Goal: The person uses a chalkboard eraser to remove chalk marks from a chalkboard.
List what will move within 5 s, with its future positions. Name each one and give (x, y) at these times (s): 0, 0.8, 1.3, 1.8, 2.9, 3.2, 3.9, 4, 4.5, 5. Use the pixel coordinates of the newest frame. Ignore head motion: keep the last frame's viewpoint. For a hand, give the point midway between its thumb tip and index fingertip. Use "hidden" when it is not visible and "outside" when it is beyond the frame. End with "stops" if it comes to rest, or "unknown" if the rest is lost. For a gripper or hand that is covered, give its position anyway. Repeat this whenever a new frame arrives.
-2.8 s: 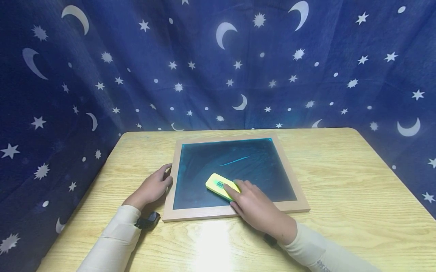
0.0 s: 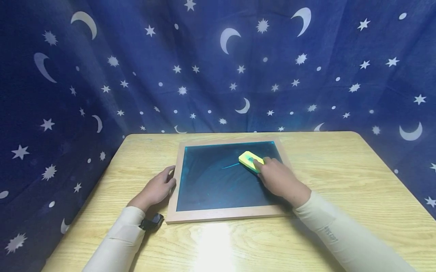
yellow and green chalkboard eraser: (253, 163) (232, 185) (233, 184) (246, 170) (268, 159) (258, 160) (230, 177) (228, 181) (221, 189) (231, 175)
right hand: (258, 171) (238, 191) (240, 191) (252, 178) (274, 167) (264, 168) (236, 184) (233, 188) (227, 196) (236, 182)

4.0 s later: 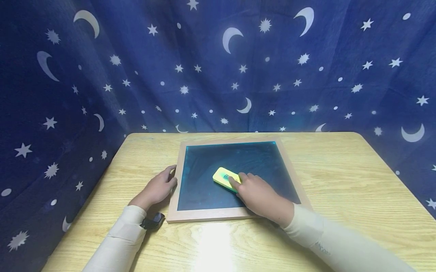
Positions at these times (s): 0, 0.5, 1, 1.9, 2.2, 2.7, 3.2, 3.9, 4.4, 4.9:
yellow and green chalkboard eraser: (229, 181) (222, 189) (232, 175) (274, 165) (270, 164) (250, 172) (229, 187) (226, 191) (236, 185) (259, 177)
right hand: (234, 188) (228, 195) (238, 182) (281, 173) (275, 173) (256, 178) (237, 193) (231, 198) (241, 192) (265, 182)

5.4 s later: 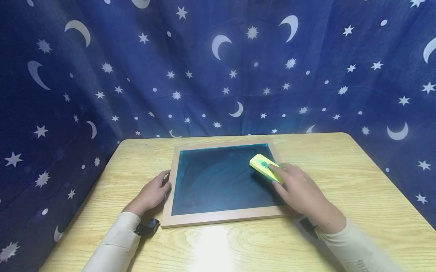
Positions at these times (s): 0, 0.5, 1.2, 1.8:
yellow and green chalkboard eraser: (267, 169) (284, 161) (298, 160) hidden
right hand: (273, 174) (291, 166) (304, 163) unknown

